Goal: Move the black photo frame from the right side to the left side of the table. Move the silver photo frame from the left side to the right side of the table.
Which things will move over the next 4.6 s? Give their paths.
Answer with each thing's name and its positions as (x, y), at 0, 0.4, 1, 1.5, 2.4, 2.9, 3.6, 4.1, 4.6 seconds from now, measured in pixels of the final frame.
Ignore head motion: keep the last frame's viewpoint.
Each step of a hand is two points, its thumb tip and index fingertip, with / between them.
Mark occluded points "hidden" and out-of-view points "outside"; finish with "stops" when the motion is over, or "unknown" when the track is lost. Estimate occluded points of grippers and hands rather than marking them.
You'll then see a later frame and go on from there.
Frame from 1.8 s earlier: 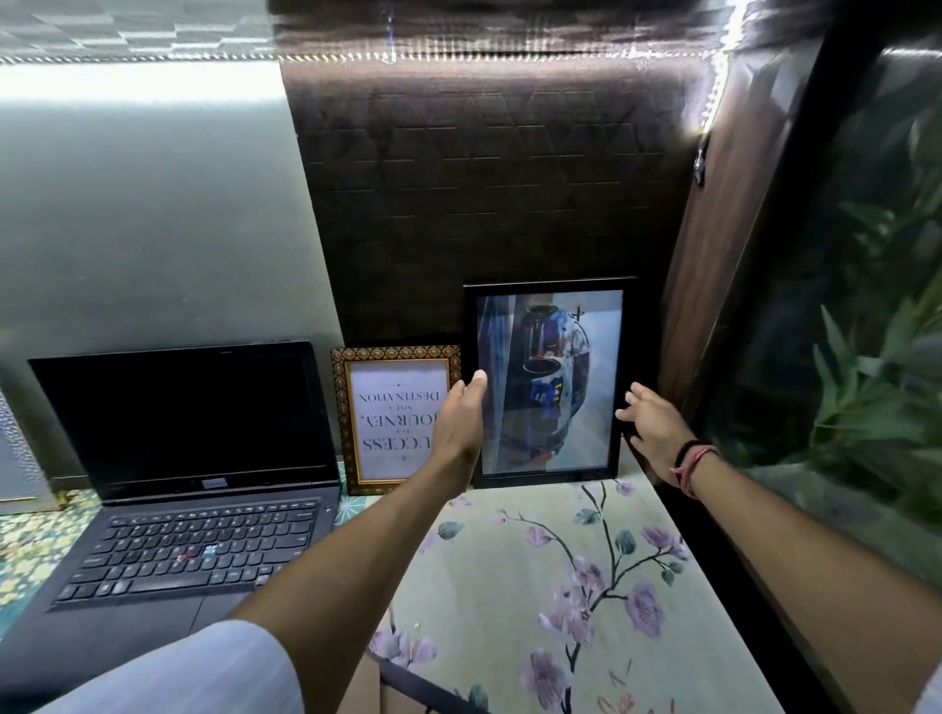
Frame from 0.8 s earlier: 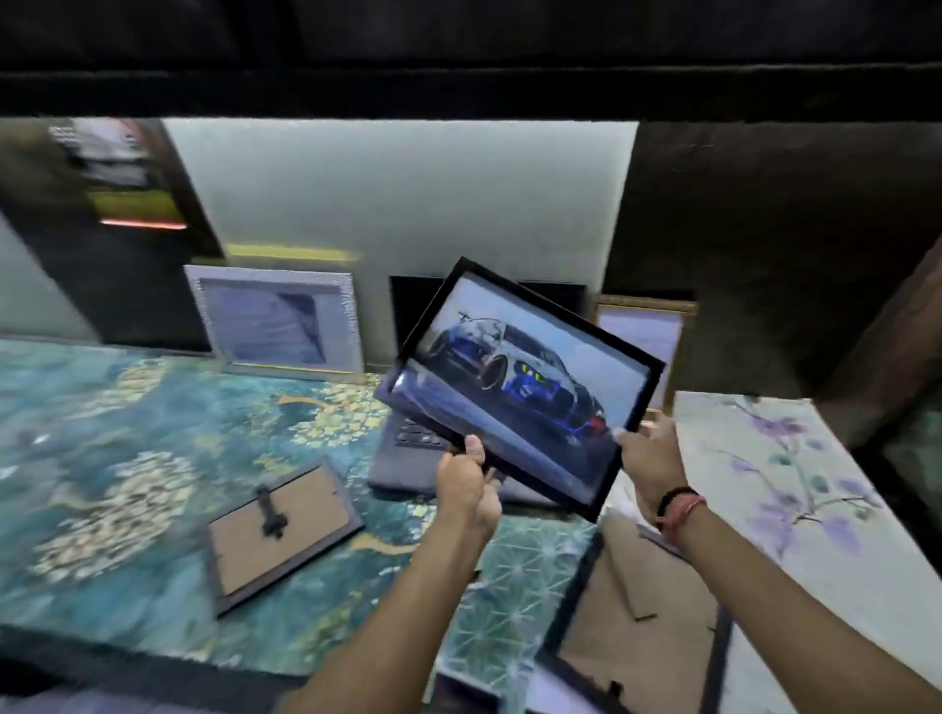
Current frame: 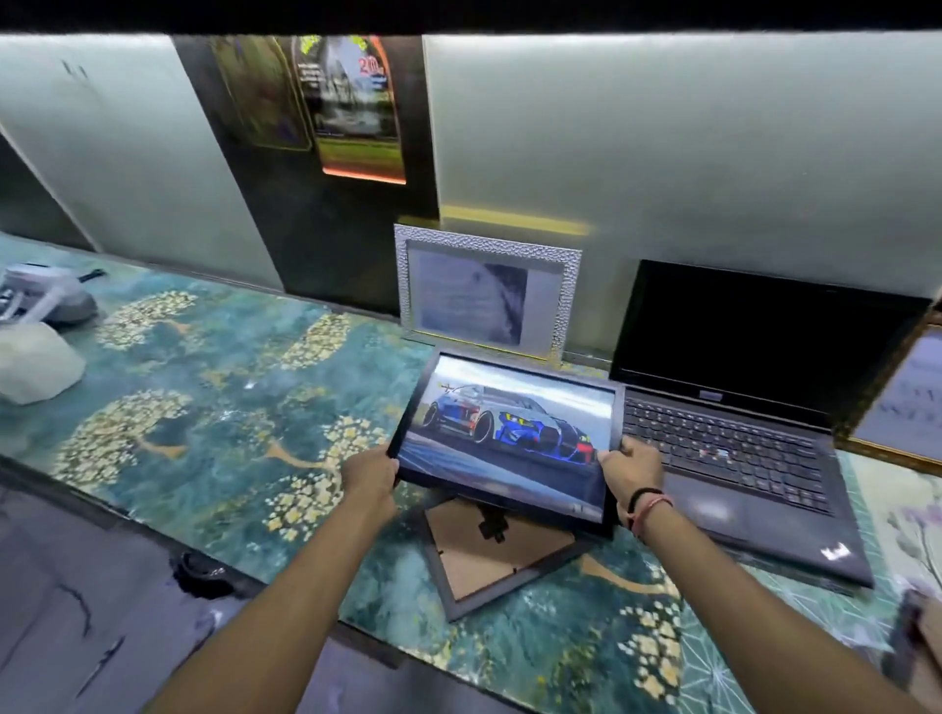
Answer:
black photo frame with car picture: (509, 437) (491, 444) stops
silver textured photo frame: (484, 297) (484, 297) (484, 297) (490, 305) (552, 306) (737, 378) outside outside outside
left hand: (394, 469)/(397, 454) (375, 455)/(379, 454) (395, 347)/(392, 342) (424, 313)/(425, 303) (480, 364)/(485, 355) (667, 435)/(669, 422) outside outside outside
right hand: (599, 464)/(591, 456) (572, 456)/(579, 463) (559, 352)/(566, 354) (558, 292)/(559, 291) (620, 367)/(627, 378) (939, 518)/outside outside outside outside

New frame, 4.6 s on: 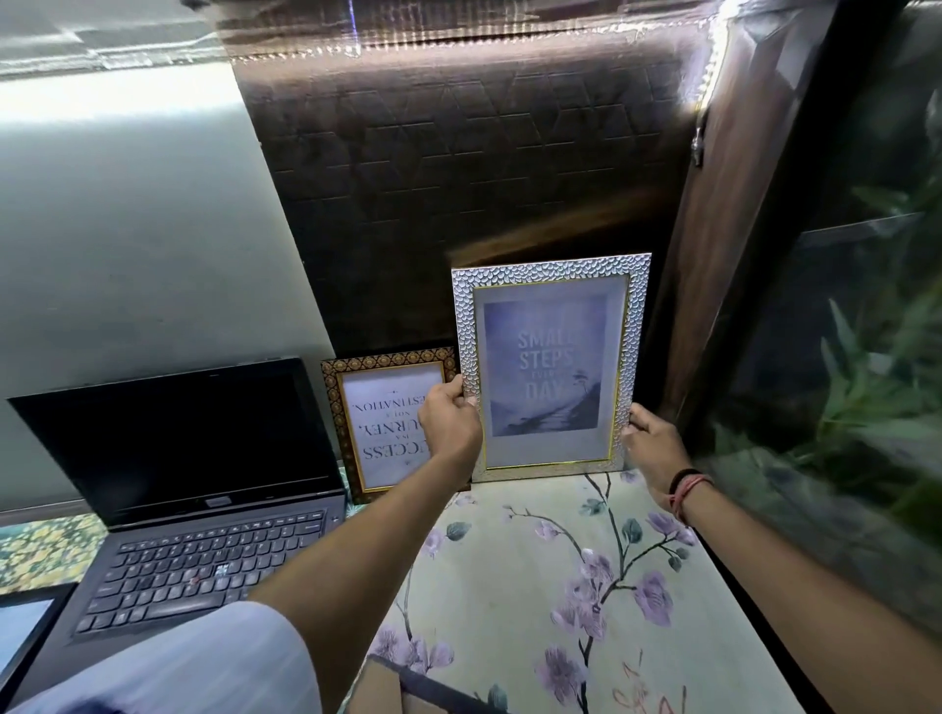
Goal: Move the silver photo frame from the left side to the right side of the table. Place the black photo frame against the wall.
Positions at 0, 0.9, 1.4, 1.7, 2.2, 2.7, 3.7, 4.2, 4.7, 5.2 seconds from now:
black photo frame with car picture: (21, 630) (21, 630) (21, 630) (21, 630) outside outside (34, 477) (24, 468) outside outside
left hand: (465, 402)/(457, 382) (473, 437)/(473, 404) (265, 506)/(275, 493) outside outside outside outside outside outside (156, 574)/(177, 543)
right hand: (622, 433)/(609, 408) (577, 458)/(574, 447) (288, 514)/(273, 522) (25, 601)/(1, 613) outside outside (5, 496)/(81, 447) outside/(80, 441) outside/(25, 496) (241, 512)/(227, 525)

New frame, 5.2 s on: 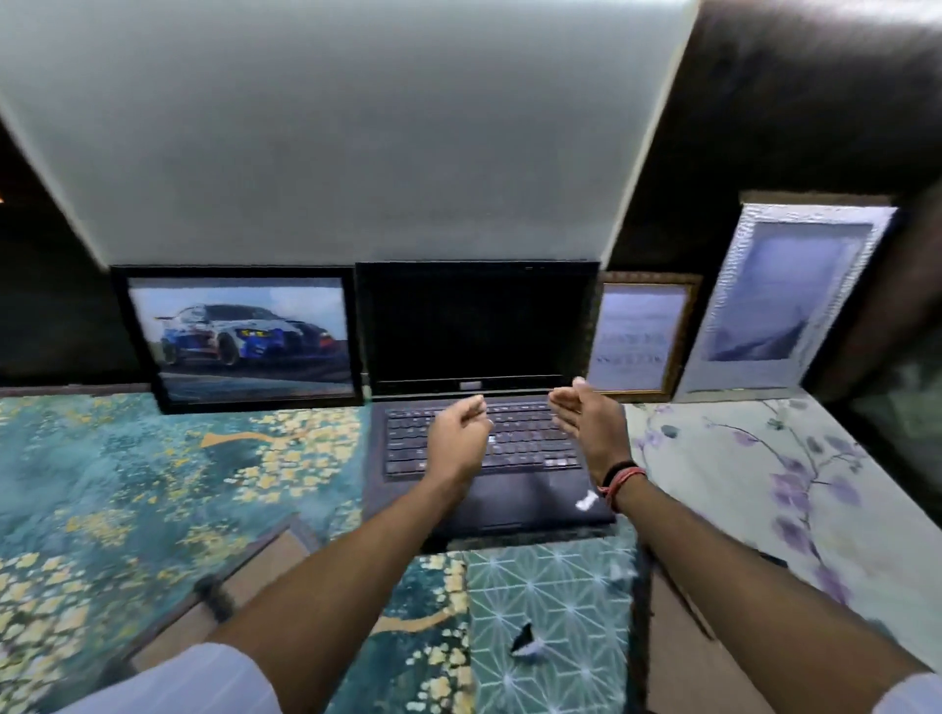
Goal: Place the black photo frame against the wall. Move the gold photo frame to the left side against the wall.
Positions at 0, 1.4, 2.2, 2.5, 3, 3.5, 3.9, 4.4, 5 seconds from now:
gold photo frame with 'Success' quote: (639, 337) (641, 333) (651, 333) (672, 345) (633, 328) (313, 392) (39, 396) outside outside
left hand: (485, 428)/(484, 408) (623, 376)/(631, 371) (656, 322)/(648, 269) (674, 304)/(661, 297) (563, 323)/(565, 323) (241, 371)/(270, 378) outside/(25, 399) outside outside
right hand: (575, 382)/(550, 394) (693, 379)/(689, 354) (687, 411)/(681, 398) (677, 416)/(676, 416) (684, 350)/(671, 349) (367, 319)/(382, 300) (134, 377)/(138, 392) (95, 362)/(118, 337) (94, 378)/(124, 331)

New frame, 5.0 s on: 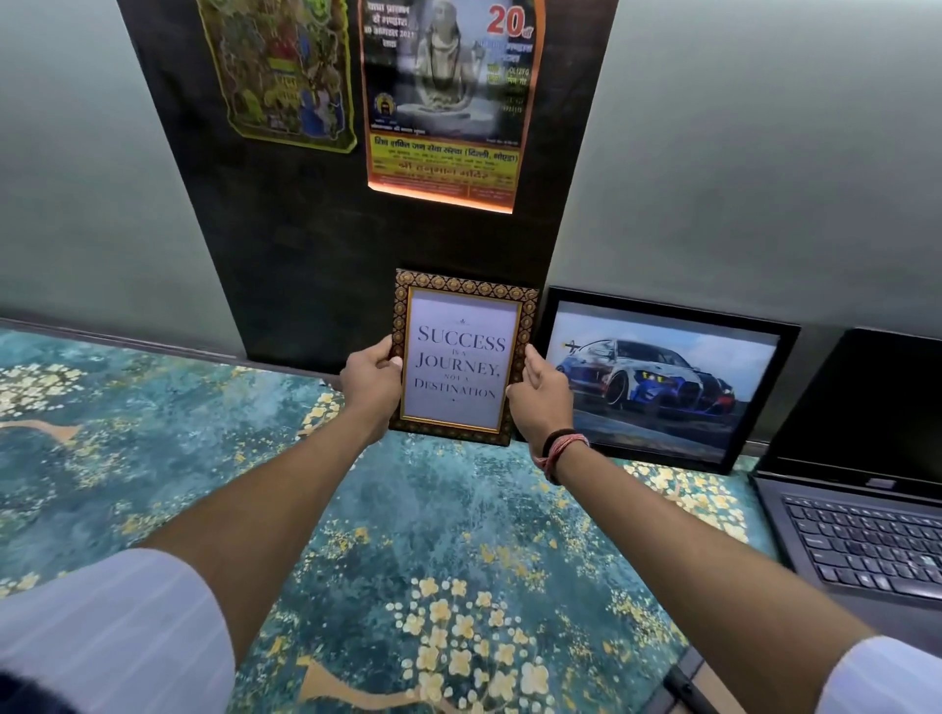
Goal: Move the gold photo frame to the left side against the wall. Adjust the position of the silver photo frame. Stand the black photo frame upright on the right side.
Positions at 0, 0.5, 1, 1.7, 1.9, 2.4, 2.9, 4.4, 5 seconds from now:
gold photo frame with 'Success' quote: (459, 358) (456, 357) (428, 352) stops
left hand: (394, 361)/(399, 338) (419, 387)/(391, 356) (687, 442)/(696, 452) outside outside outside outside outside outside
right hand: (520, 400)/(531, 353) (526, 391)/(536, 361) (811, 439)/(761, 451) outside outside outside outside outside outside

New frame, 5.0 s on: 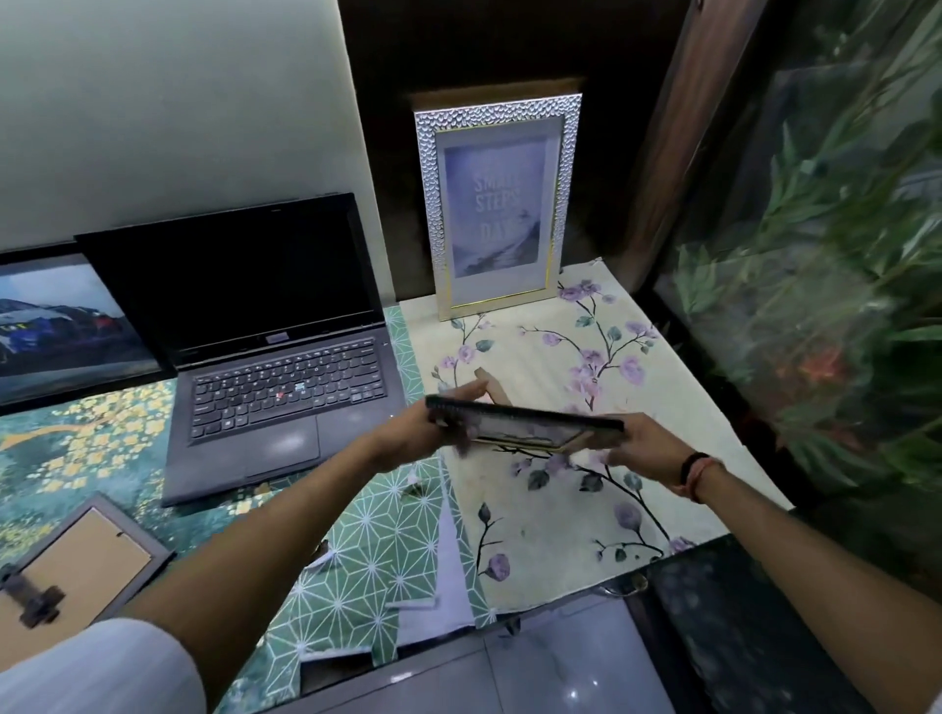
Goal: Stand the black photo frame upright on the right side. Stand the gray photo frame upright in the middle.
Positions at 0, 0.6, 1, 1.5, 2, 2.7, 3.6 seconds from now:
dark photo frame with 'Stay Focused' quote: (525, 427) (518, 376) (516, 384) (545, 388) stops
gray photo frame with 'Great Things' quote: (62, 586) (62, 586) (62, 586) (62, 586) (81, 590) (67, 599) outside
left hand: (466, 436)/(484, 393) (465, 406)/(472, 387) (459, 426)/(465, 405) (358, 480)/(360, 461) (1, 606)/(9, 596) outside outside
right hand: (610, 457)/(578, 440) (579, 425)/(569, 415) (574, 433)/(566, 424) (442, 498)/(431, 499) (169, 570)/(183, 563) (162, 574)/(146, 586) (2, 459)/(41, 479)

